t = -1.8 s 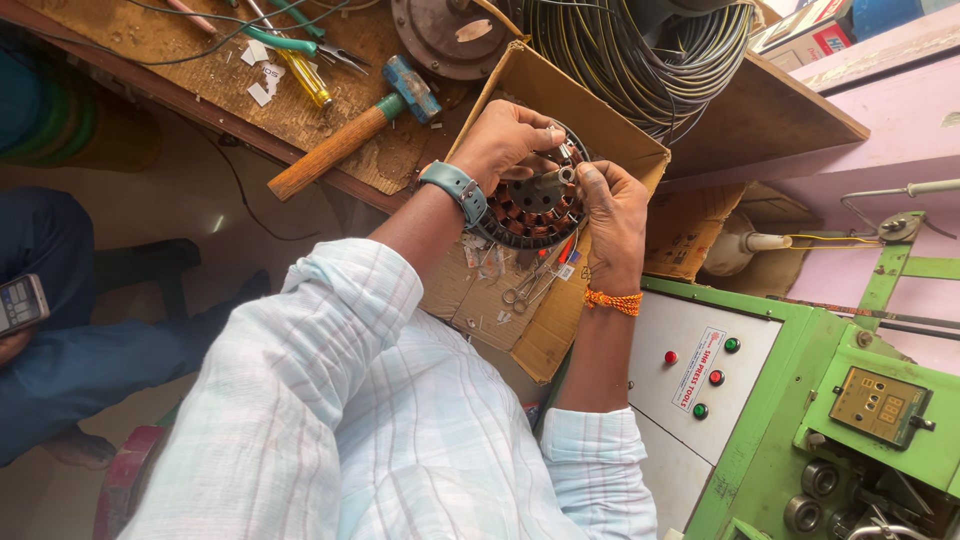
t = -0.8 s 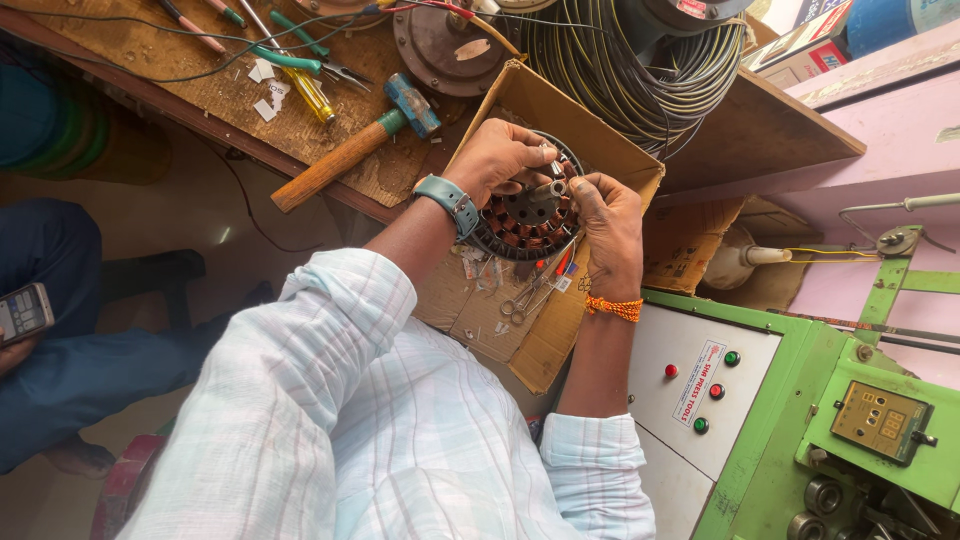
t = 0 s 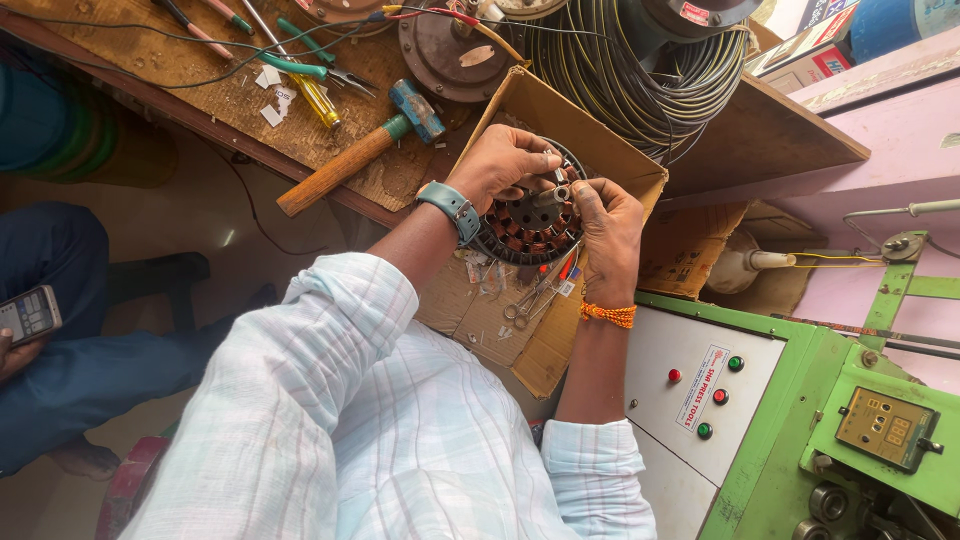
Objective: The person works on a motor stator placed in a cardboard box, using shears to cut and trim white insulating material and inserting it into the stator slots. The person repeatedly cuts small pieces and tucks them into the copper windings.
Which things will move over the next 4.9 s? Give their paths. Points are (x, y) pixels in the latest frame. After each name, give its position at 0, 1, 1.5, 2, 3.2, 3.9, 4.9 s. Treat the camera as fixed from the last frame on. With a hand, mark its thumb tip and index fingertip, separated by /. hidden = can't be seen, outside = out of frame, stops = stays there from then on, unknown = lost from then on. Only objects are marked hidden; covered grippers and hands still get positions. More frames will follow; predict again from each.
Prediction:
small white insulation piece: (561, 174) (549, 161) (548, 158) (551, 161) (553, 171) stops
left hand: (557, 158)/(554, 157) (561, 173)/(557, 163) (561, 174)/(557, 162) (564, 179)/(560, 165) (562, 184)/(564, 177) stops
right hand: (577, 183)/(571, 189) (572, 185)/(566, 187) (576, 191)/(571, 191) (579, 195)/(579, 192) (573, 197)/(572, 199) stops

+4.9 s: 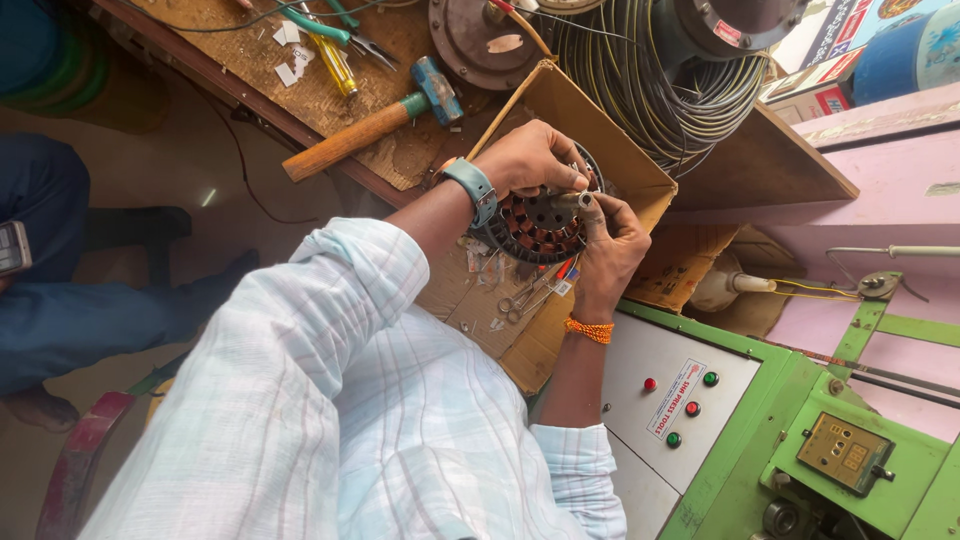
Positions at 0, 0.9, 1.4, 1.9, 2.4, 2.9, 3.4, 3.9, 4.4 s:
left hand: (584, 186)/(586, 179) (586, 184)/(586, 178) (585, 184)/(586, 179) (584, 183)/(583, 176) (587, 186)/(587, 180) (584, 186)/(587, 169) (506, 122)/(506, 106) (555, 168)/(576, 139) (598, 185)/(624, 168)

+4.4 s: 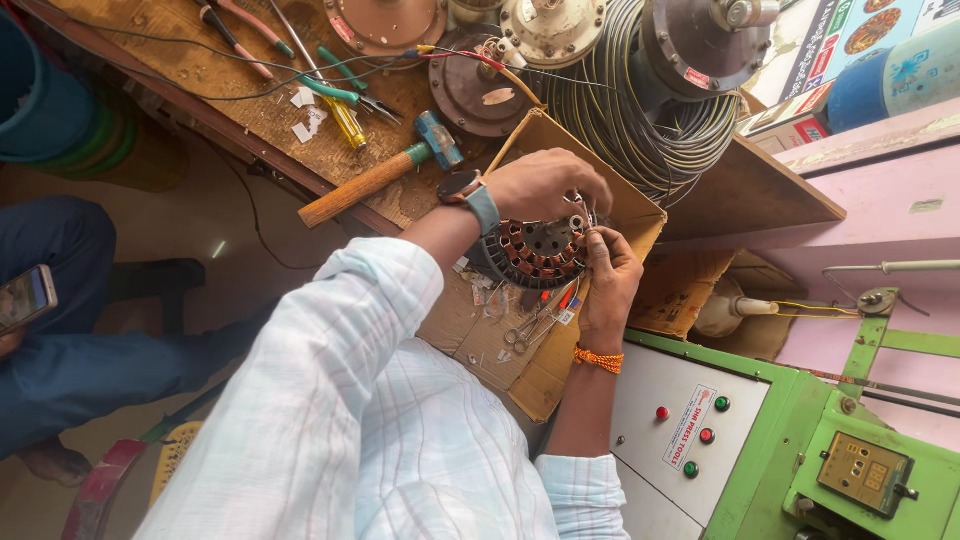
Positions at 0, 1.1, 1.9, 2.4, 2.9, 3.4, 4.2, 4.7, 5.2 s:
left hand: (586, 221)/(610, 205) (586, 228)/(588, 221) (573, 222)/(582, 215) (578, 227)/(588, 221) (584, 225)/(587, 217) (575, 228)/(585, 223) (575, 228)/(584, 221) (575, 234)/(585, 226) (577, 227)/(599, 209)

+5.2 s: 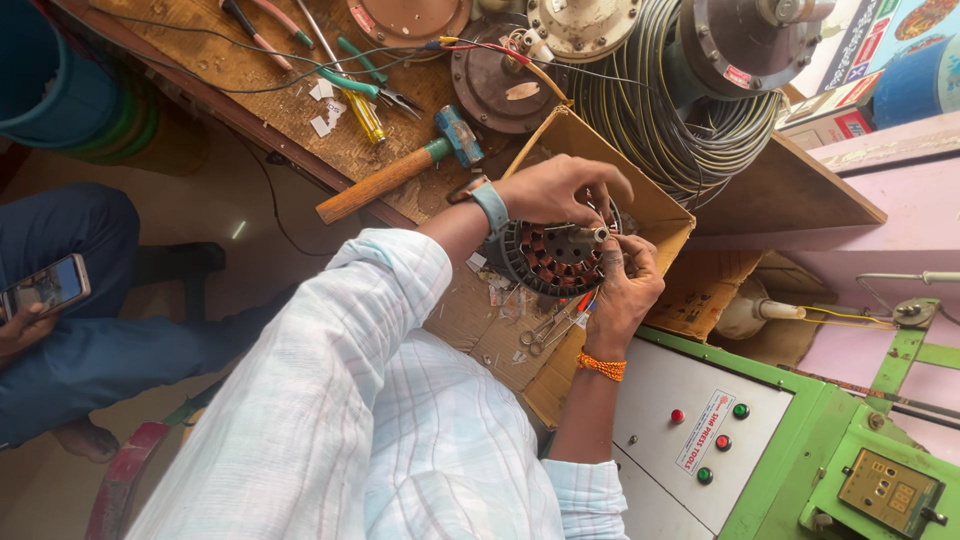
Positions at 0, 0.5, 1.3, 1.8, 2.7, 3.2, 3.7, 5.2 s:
thin white insulation strip: hidden hidden hidden hidden hidden hidden (563, 146) (556, 249)
left hand: (598, 226)/(622, 208) (602, 218)/(602, 210) (630, 239)/(630, 234) (644, 228)/(645, 218) (590, 214)/(600, 198) (588, 206)/(590, 192) (555, 149)/(559, 139) (547, 255)/(550, 243)
right hand: (607, 240)/(607, 240) (609, 246)/(608, 249) (599, 260)/(606, 257) (602, 270)/(611, 258) (686, 331)/(678, 321) (578, 261)/(591, 249) (573, 253)/(575, 247) (558, 257)/(564, 247)

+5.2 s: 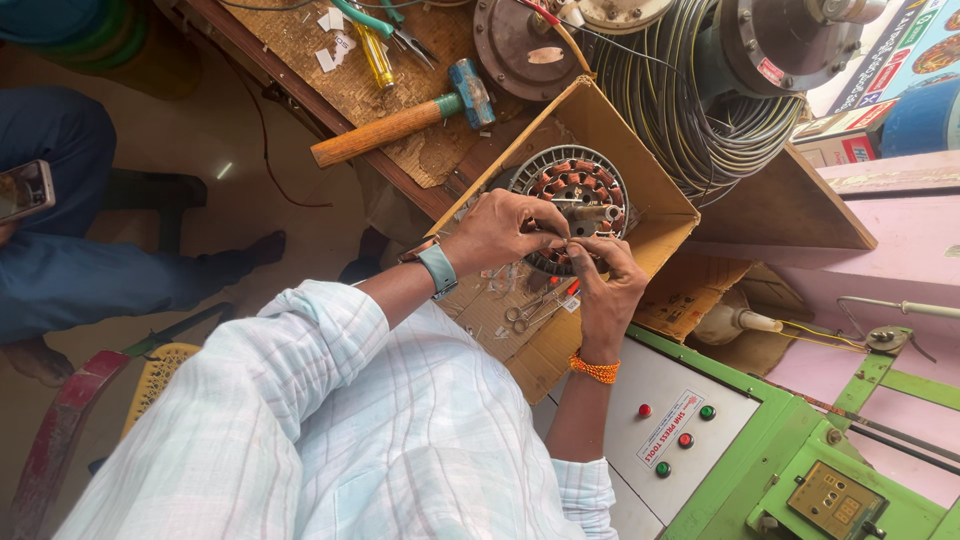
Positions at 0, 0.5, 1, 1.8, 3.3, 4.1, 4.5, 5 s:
thin white insulation strip: (569, 240) (570, 242) (570, 239) hidden (567, 230) (568, 245) (580, 255) (596, 268)
left hand: (559, 246)/(564, 233) (561, 246)/(565, 235) (562, 242)/(562, 232) (565, 241)/(564, 233) (553, 218)/(553, 218) (552, 241)/(545, 223) (568, 257)/(562, 241) (574, 254)/(560, 237)
right hand: (569, 248)/(576, 239) (573, 247)/(579, 242) (572, 246)/(579, 237) (570, 244)/(577, 235) (574, 246)/(577, 239) (656, 301)/(666, 281) (575, 257)/(580, 245) (583, 266)/(604, 254)

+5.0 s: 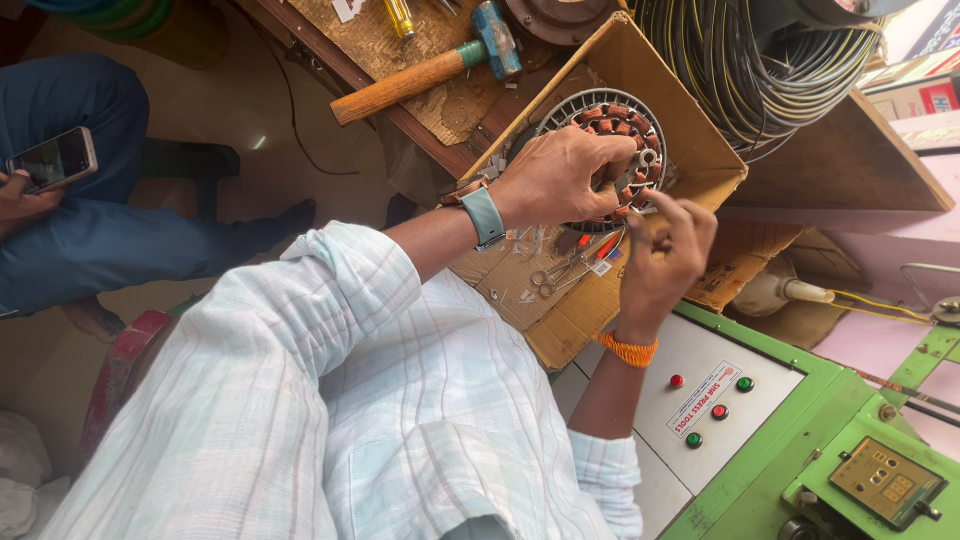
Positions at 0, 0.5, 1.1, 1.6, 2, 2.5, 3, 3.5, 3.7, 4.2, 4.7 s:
left hand: (617, 197)/(603, 179) (547, 135)/(541, 133) (584, 242)/(586, 213) (580, 240)/(576, 231) (593, 152)/(601, 141) (603, 127)/(600, 118) (590, 144)/(611, 143) (583, 141)/(592, 146) (594, 143)/(594, 147) (607, 125)/(613, 108) (577, 221)/(589, 216)
right hand: (626, 211)/(649, 198) (656, 247)/(662, 229) (597, 232)/(597, 223) (582, 247)/(593, 233) (599, 234)/(610, 232) (599, 224)/(609, 219) (603, 214)/(607, 212) (598, 219)/(603, 215) (600, 219)/(605, 215) (612, 219)/(613, 216) (603, 218)/(608, 220)

